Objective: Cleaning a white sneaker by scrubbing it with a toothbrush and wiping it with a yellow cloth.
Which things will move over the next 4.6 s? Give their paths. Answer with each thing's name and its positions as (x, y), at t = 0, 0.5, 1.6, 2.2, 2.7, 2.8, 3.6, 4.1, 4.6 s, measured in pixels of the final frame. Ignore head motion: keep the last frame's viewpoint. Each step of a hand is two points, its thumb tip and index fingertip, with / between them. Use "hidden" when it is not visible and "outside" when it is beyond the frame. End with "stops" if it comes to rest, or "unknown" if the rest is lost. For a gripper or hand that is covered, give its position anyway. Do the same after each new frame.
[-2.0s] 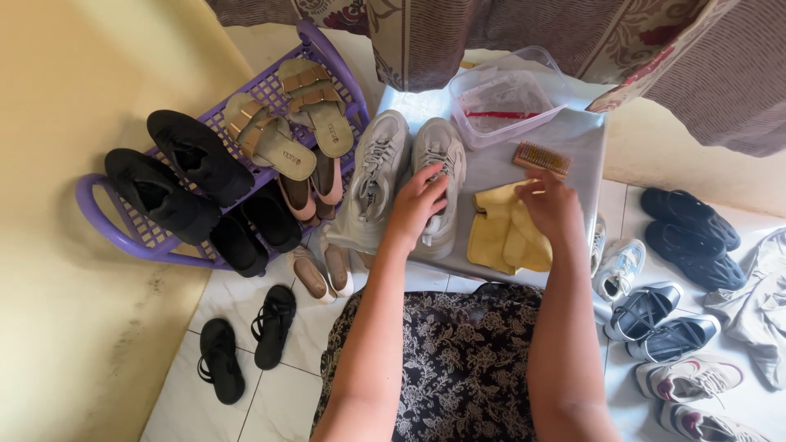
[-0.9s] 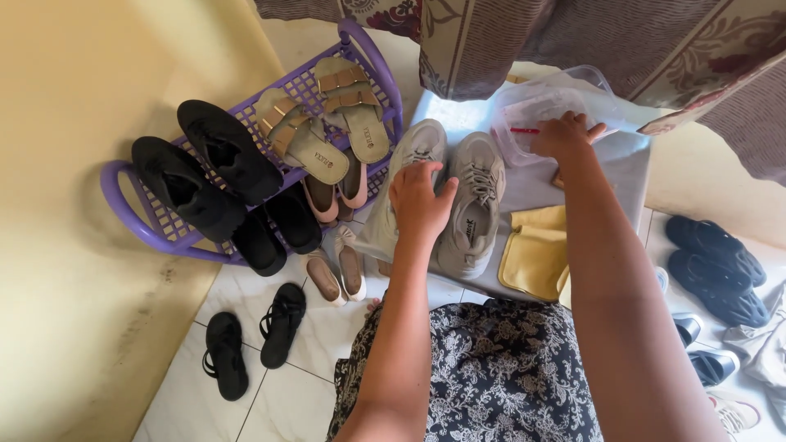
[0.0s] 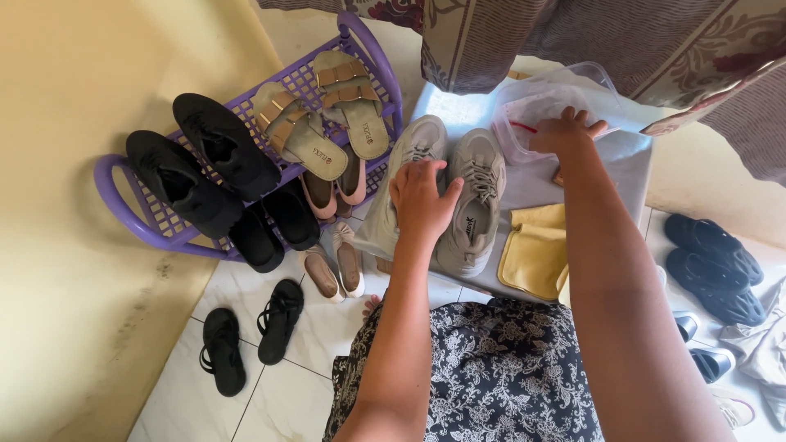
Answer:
yellow cloth: (537, 252) (537, 252) (537, 252) (537, 252) (537, 252) (537, 252) (537, 216) (515, 192) (534, 189)
left hand: (460, 181)/(445, 168) (462, 181)/(446, 166) (465, 184)/(450, 169) (466, 183)/(452, 170) (472, 187)/(458, 173) stops
right hand: (541, 137)/(543, 124) (553, 122)/(552, 115) (540, 130)/(545, 133) (571, 203)/(570, 195) (567, 246)/(595, 225) (567, 253)/(600, 237) (591, 165)/(591, 171) (506, 162)/(515, 140) (564, 145)/(573, 136)

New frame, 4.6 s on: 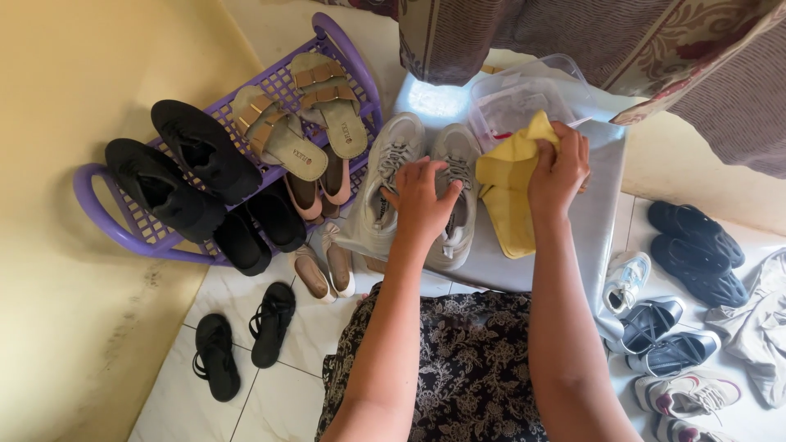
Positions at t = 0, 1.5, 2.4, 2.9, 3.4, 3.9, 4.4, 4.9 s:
yellow cloth: (512, 182) (504, 145) (507, 146) (514, 147) (515, 149) (511, 152) (505, 149) (496, 151)
right hand: (541, 137)/(549, 128) (533, 108)/(532, 85) (548, 111)/(542, 91) (556, 110)/(551, 90) (561, 114)/(554, 97) (546, 119)/(544, 106) (539, 118)/(538, 107) (495, 127)/(510, 100)

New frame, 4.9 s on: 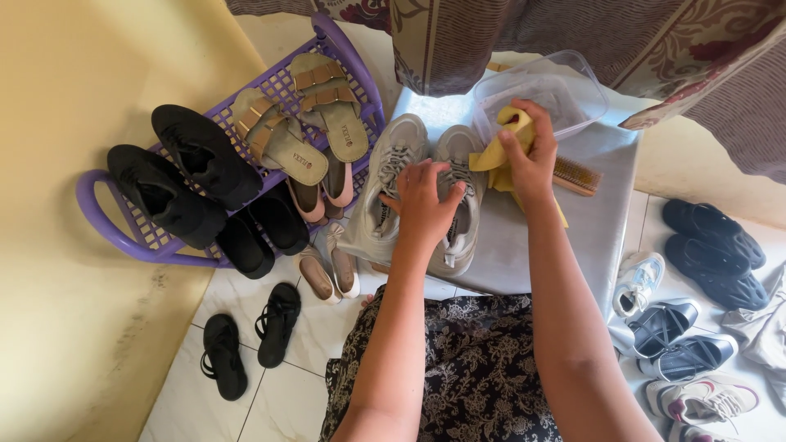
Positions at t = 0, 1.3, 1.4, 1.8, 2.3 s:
red toothbrush: hidden (500, 128) (500, 133) (506, 147) hidden
yellow cloth: (502, 153) (502, 166) (502, 169) (514, 178) (517, 178)
left hand: (460, 183)/(449, 170) (469, 186)/(454, 163) (484, 189)/(467, 162) (509, 187)/(504, 142) (503, 178)/(509, 149)
right hand: (502, 128)/(517, 100) (486, 139)/(501, 131) (487, 144)/(502, 135) (495, 155)/(502, 135) (521, 163)/(502, 140)

